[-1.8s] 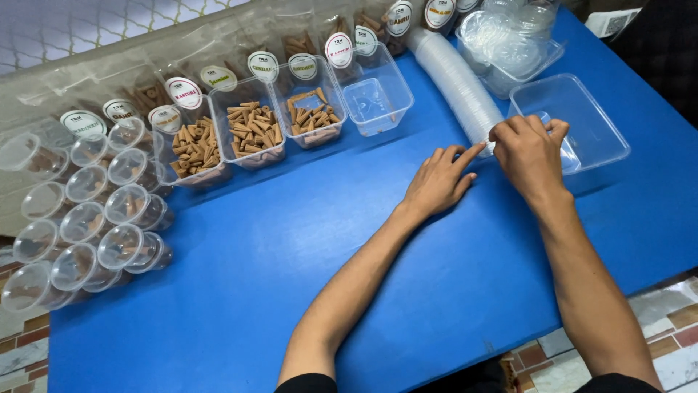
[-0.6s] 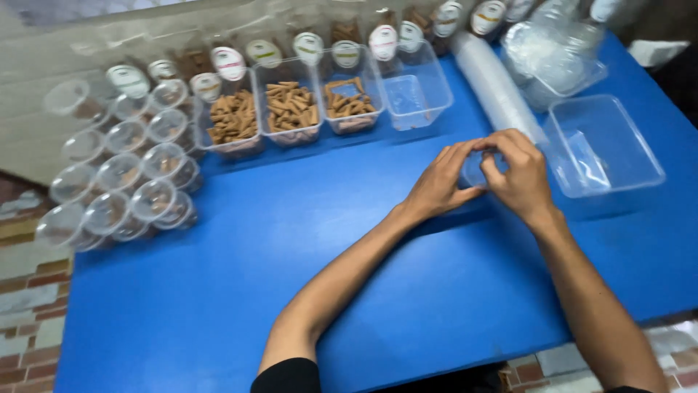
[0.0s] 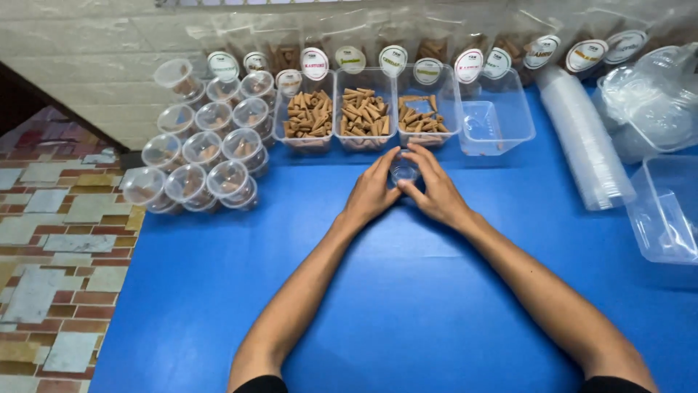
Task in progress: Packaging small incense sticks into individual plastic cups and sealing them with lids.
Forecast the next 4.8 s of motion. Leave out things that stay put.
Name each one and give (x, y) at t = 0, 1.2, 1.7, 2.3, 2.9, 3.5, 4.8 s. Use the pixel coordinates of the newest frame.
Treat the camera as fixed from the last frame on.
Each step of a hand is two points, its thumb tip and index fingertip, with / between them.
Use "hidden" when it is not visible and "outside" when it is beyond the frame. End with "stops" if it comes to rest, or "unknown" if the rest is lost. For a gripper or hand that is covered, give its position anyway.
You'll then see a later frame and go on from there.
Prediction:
brown incense cone: hidden hidden (417, 103) hidden hidden (391, 164) (391, 164)
brown incense cone: hidden hidden hidden hidden hidden (410, 103) (418, 123)
right hand: (399, 182)/(402, 153) (417, 119)/(408, 116) (418, 96)/(421, 98) (403, 169)/(404, 160) (402, 171)/(403, 164) (420, 102)/(406, 101) (401, 126)/(397, 118)

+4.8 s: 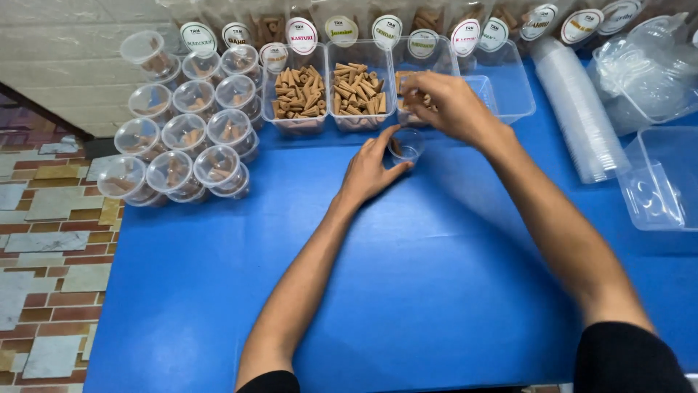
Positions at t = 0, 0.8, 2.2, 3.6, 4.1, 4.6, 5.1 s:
brown incense cone: (426, 100) hidden (405, 143) stops
right hand: (408, 104)/(405, 95) (416, 141)/(399, 129) (401, 74)/(404, 74) (424, 129)/(423, 123) (424, 153)/(423, 154) stops

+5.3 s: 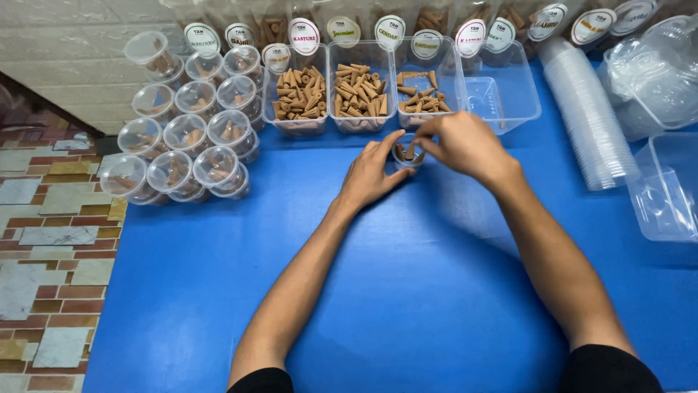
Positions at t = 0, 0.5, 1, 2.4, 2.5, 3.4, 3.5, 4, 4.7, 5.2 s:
small clear plastic cup: (409, 152) (407, 149) (408, 150) (400, 151) (401, 150) (414, 150) (426, 154) (564, 166) (566, 158) (569, 160)
left hand: (407, 175)/(403, 131) (410, 171)/(399, 128) (411, 172)/(400, 129) (406, 171)/(401, 127) (406, 170)/(401, 126) (411, 172)/(407, 130) (424, 177)/(422, 132) (554, 190)/(564, 145) (560, 182)/(563, 138) (565, 181)/(567, 137)
right hand: (421, 142)/(418, 139) (404, 73)/(402, 73) (395, 85)/(399, 78) (411, 156)/(409, 152) (411, 155)/(408, 151) (419, 173)/(426, 126) (432, 177)/(442, 133) (562, 194)/(596, 158) (638, 178)/(631, 162) (675, 67)/(659, 61)

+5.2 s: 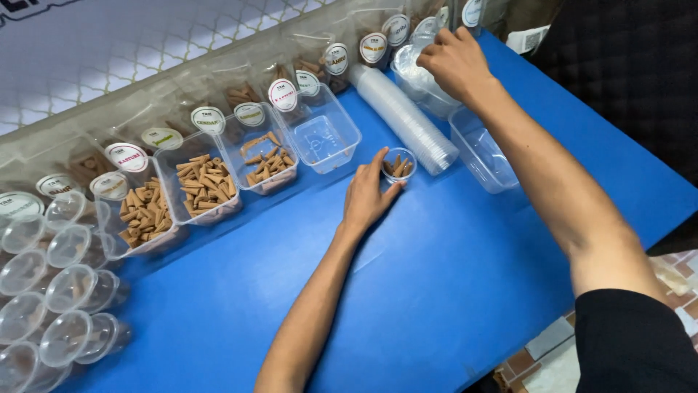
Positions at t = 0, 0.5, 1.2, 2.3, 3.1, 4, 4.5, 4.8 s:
small clear plastic cup: (398, 166) (396, 166) (307, 205) (278, 211) stops
round clear plastic lid: hidden hidden (328, 183) (288, 238) stops
left hand: (404, 185)/(386, 149) (403, 185)/(385, 150) (316, 225)/(291, 191) (283, 230)/(279, 230) (281, 232)/(272, 235) (276, 237)/(270, 247) stops
right hand: (435, 62)/(422, 61) (429, 35)/(425, 39) (334, 167)/(329, 166) (286, 225)/(283, 221) (289, 213)/(285, 213) (288, 217)/(279, 216) (283, 232)/(278, 230) (282, 226)/(275, 224)

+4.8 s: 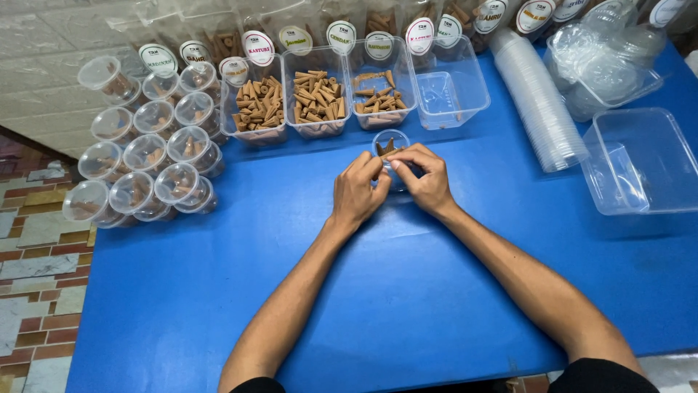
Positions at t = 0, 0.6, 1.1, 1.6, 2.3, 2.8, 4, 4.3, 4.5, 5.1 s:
round clear plastic lid: (395, 176) (394, 176) (400, 173) (396, 173) (395, 171) (400, 159) (394, 152) stops
left hand: (386, 170)/(375, 181) (390, 171)/(377, 180) (390, 171)/(377, 177) (384, 162)/(374, 178) (386, 166)/(375, 177) (386, 162)/(374, 161) (393, 173)/(380, 133) (391, 172)/(382, 138) (390, 170)/(381, 141) (388, 165)/(380, 148)
right hand: (391, 161)/(386, 158) (391, 164)/(386, 160) (403, 151)/(396, 146) (396, 158)/(391, 152) (395, 158)/(391, 153) (421, 142)/(414, 138) (403, 148)/(392, 138) (394, 158)/(387, 144) (393, 162)/(386, 146) (391, 163)/(386, 146)

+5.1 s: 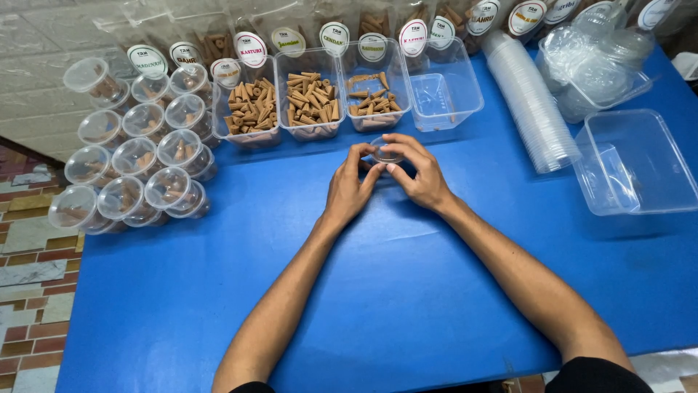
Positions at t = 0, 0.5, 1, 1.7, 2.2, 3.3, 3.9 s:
left hand: (383, 167)/(374, 150) (384, 165)/(374, 150) (377, 162)/(378, 150) (379, 163)/(371, 153) (377, 164)/(369, 145) (376, 164)/(375, 136) (369, 160)/(373, 138)
right hand: (386, 165)/(380, 148) (388, 163)/(382, 150) (393, 158)/(385, 149) (387, 168)/(381, 152) (389, 166)/(386, 146) (400, 153)/(392, 138) (395, 155)/(388, 137)

